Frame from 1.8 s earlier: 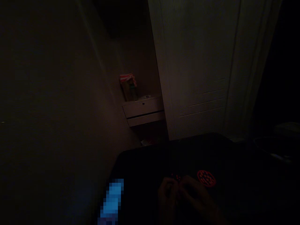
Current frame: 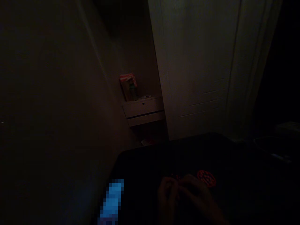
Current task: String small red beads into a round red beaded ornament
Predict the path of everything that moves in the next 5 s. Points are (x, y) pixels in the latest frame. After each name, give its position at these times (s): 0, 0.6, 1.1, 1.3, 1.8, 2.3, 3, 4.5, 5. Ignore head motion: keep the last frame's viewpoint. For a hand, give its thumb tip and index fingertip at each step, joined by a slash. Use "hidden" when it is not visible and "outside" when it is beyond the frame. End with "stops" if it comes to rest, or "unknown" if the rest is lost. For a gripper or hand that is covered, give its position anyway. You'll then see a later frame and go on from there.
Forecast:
right hand: (179, 185)/(178, 187) (180, 186)/(177, 188) (182, 187)/(179, 190) (183, 184)/(181, 188) (183, 180)/(183, 185) (182, 183)/(185, 187) (184, 181)/(181, 180) (180, 181)/(183, 185) (189, 173)/(187, 170)

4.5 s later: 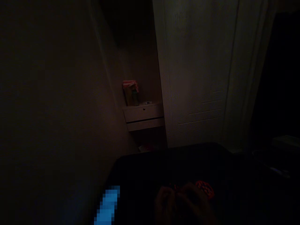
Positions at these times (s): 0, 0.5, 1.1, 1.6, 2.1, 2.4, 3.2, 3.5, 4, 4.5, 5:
unfinished red beaded ornament: (176, 194) (176, 198) (177, 199) (177, 200) (178, 200) (177, 199) (177, 197) stops
right hand: (178, 192)/(181, 196) (187, 183)/(185, 180) (187, 185)/(184, 184) (185, 185)/(183, 187) (183, 186)/(183, 189) (183, 190)/(177, 188) (183, 194)/(177, 190) (180, 191)/(177, 190) (178, 198)/(176, 198) (178, 198)/(175, 196) (178, 194)/(178, 202)

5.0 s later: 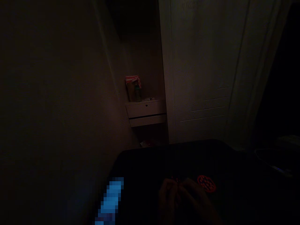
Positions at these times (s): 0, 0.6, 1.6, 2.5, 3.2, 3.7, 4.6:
right hand: (180, 186)/(180, 194) (180, 188)/(179, 194) (184, 184)/(182, 185) (180, 185)/(182, 191) (181, 183)/(180, 187) stops

